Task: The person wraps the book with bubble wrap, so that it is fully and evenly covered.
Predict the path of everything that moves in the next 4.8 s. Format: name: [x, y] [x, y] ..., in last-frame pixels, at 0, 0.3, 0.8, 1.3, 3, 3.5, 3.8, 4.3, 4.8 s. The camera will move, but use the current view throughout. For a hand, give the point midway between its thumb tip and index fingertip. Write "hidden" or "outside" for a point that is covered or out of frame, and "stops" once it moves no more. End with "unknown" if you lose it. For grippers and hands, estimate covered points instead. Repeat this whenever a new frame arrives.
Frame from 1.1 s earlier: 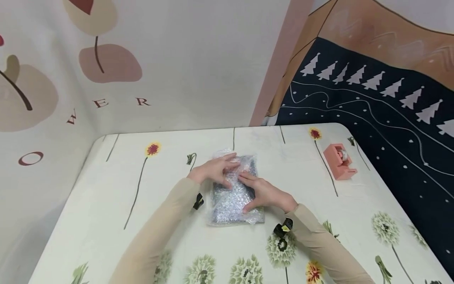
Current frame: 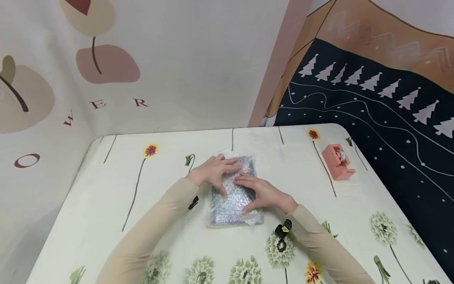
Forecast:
right hand: [232, 198] [232, 199] [249, 179] [325, 159] [343, 147] unknown

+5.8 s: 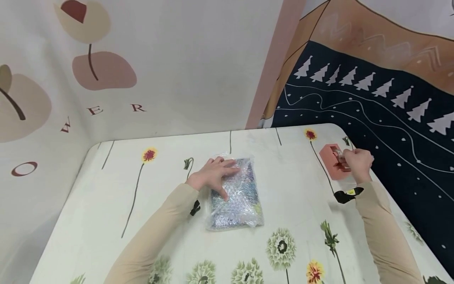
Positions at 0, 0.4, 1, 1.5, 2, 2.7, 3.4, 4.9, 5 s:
strip of clear tape: hidden hidden hidden hidden [347, 158] [345, 160] [343, 162] [343, 173] [343, 174]

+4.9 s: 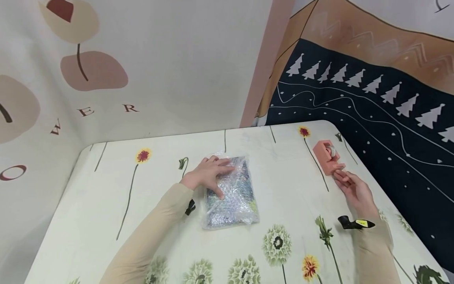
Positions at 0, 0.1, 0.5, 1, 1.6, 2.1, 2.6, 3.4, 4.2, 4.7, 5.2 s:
strip of clear tape: [336, 169] [336, 170] [336, 171] [339, 180] [337, 179] [335, 181] [322, 171] [263, 164] [234, 174] [231, 178] [229, 180]
right hand: [341, 176] [342, 178] [342, 182] [335, 182] [331, 181] [331, 179] [317, 171] [258, 166] [228, 178] [226, 186] [222, 188]

